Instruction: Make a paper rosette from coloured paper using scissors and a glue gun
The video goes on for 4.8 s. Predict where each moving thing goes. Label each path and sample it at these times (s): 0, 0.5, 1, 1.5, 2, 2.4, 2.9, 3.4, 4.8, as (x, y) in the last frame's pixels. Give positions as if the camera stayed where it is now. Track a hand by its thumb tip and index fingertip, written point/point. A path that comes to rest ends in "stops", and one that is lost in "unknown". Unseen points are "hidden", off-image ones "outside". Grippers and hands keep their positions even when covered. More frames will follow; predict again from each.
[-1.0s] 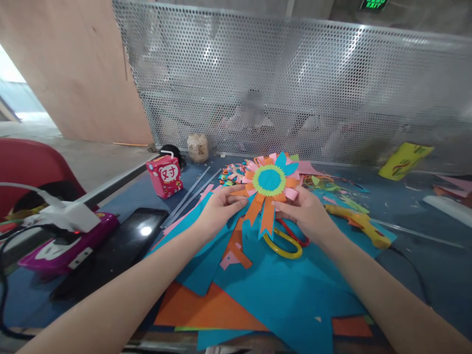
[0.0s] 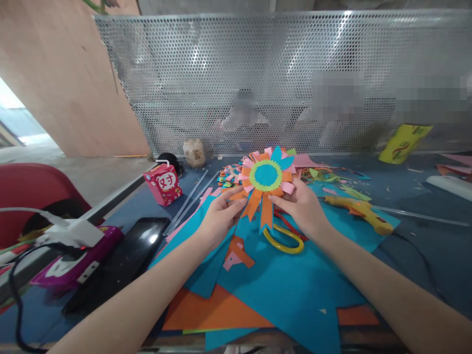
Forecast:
paper rosette: (265, 176) (287, 161) (291, 178) (291, 184) stops
blue paper strip: (245, 222) (246, 206) (238, 204) (239, 203) (223, 189) (225, 190) (234, 195) (234, 195) (250, 225)
red and yellow scissors: (282, 234) (282, 234) (282, 234) (278, 224) (292, 207) (285, 215) (285, 214) (286, 212) (291, 227)
left hand: (250, 200)/(246, 188) (248, 200)/(247, 191) (244, 198)/(241, 190) (245, 197)/(241, 191) (227, 185)/(224, 182) (228, 184)/(226, 181) (236, 189)/(235, 186) (236, 189)/(234, 186) (226, 215)/(235, 200)
right hand: (269, 196)/(273, 180) (287, 179)/(296, 168) (283, 201)/(284, 192) (291, 235)/(281, 223) (273, 214)/(282, 199) (268, 220)/(283, 211) (269, 221)/(279, 209) (268, 221)/(277, 212) (283, 220)/(288, 210)

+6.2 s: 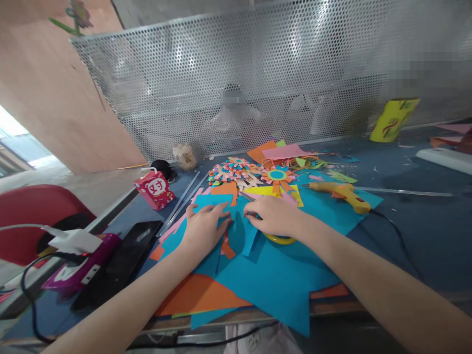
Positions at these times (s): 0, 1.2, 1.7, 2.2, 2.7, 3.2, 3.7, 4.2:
left hand: (228, 218)/(229, 206) (217, 211)/(217, 196) (215, 221)/(210, 218) (217, 224)/(220, 220) (230, 202)/(231, 188) (234, 196)/(238, 194) (237, 197)/(245, 193) (234, 196)/(237, 197)
right hand: (251, 215)/(248, 219) (248, 210)/(235, 189) (247, 213)/(236, 200) (241, 218)/(231, 203) (244, 210)/(234, 206) (243, 201)/(241, 186) (235, 212)/(235, 194) (238, 208)/(232, 199)

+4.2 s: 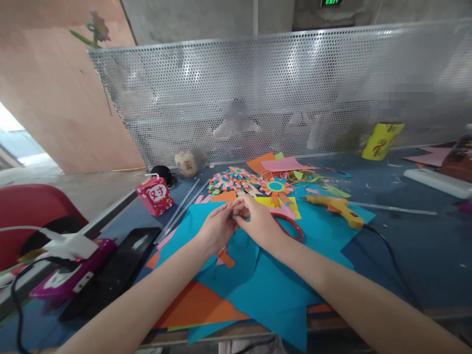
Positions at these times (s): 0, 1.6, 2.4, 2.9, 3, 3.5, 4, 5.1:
paper rosette: (276, 187) (276, 187) (275, 172) (271, 169) (269, 168) (210, 205) (225, 206) (220, 199)
left hand: (235, 206)/(239, 207) (202, 192)/(225, 193) (210, 193)/(229, 196) (219, 195)/(236, 202) (221, 197)/(237, 203) (203, 189)/(226, 191) (227, 200)/(232, 199) (217, 197)/(217, 196)

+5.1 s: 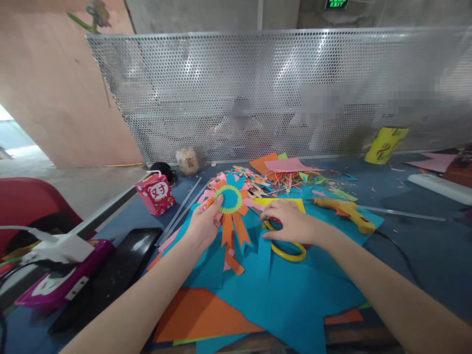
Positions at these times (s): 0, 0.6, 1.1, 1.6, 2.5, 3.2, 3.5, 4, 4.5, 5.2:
paper rosette: (229, 200) (224, 210) stops
blue paper strip: (264, 253) (257, 233) (236, 200) (235, 207) (247, 220) (243, 218) (240, 215) (244, 218) (242, 216) (240, 210)
yellow glue gun: (347, 210) (347, 210) (344, 198) (335, 187) (287, 185) (286, 184) (288, 184) (288, 186) (289, 185) (316, 178)
left hand: (223, 197)/(223, 195) (236, 205)/(218, 180) (241, 207)/(243, 217) (241, 205)/(240, 207) (254, 213)/(254, 216) (250, 210)/(251, 219) (245, 207)/(247, 215) (249, 211)/(251, 217) (247, 209)/(248, 215) (244, 206)/(243, 210)
right hand: (263, 236)/(261, 224) (264, 215)/(267, 212) (306, 188)/(315, 190) (321, 189)/(329, 195) (287, 196)/(300, 192) (290, 195)/(302, 194) (294, 195)/(303, 194) (292, 197)/(302, 195) (294, 197)/(303, 196) (314, 187)/(323, 183)

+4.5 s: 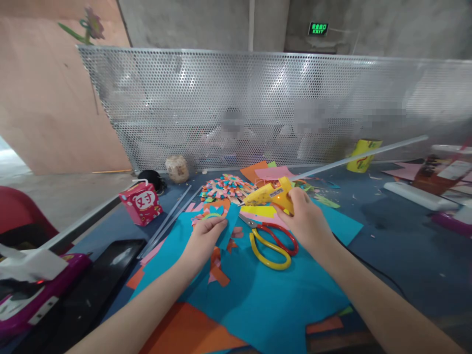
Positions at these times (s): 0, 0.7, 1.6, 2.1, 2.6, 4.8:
paper rosette: (212, 220) (212, 220) (212, 220) (212, 220) (214, 223) (256, 188)
blue paper strip: (229, 225) (226, 219) (220, 214) (230, 219) (245, 221) (203, 203)
yellow glue gun: (273, 195) (301, 187) (322, 211) stops
left hand: (234, 218)/(235, 224) (231, 215)/(230, 219) (223, 208)/(219, 211) (225, 210)/(224, 218) (214, 222)/(198, 223) (201, 196)/(198, 198)
right hand: (279, 205)/(288, 204) (299, 195)/(308, 191) (233, 217)/(230, 219) (234, 213)/(231, 217) (244, 212)/(246, 216) (262, 192)/(282, 167)

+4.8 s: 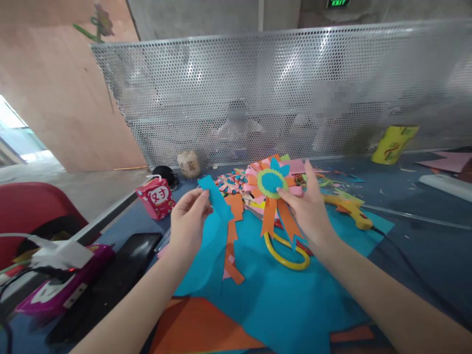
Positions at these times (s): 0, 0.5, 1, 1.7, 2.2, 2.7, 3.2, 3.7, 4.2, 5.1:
paper rosette: (272, 183) (266, 187) (266, 192) (258, 191) stops
blue paper strip: (215, 199) (241, 224) (242, 230) (245, 238) (243, 240) stops
left hand: (213, 191)/(210, 193) (239, 212)/(240, 211) (241, 216)/(241, 215) (246, 219)/(247, 217) (246, 218)/(246, 215) (246, 218)/(247, 215) (247, 217)/(247, 214) (247, 217)/(246, 214) (244, 217)/(244, 215) (248, 216)/(244, 213)
right hand: (278, 187)/(300, 159) (273, 190)/(275, 193) (276, 190)/(278, 192) (270, 196)/(273, 192) (271, 196)/(274, 190) (271, 195)/(274, 190) (271, 194)/(275, 191) (271, 194)/(275, 190) (271, 195)/(275, 190) (268, 197)/(272, 191)

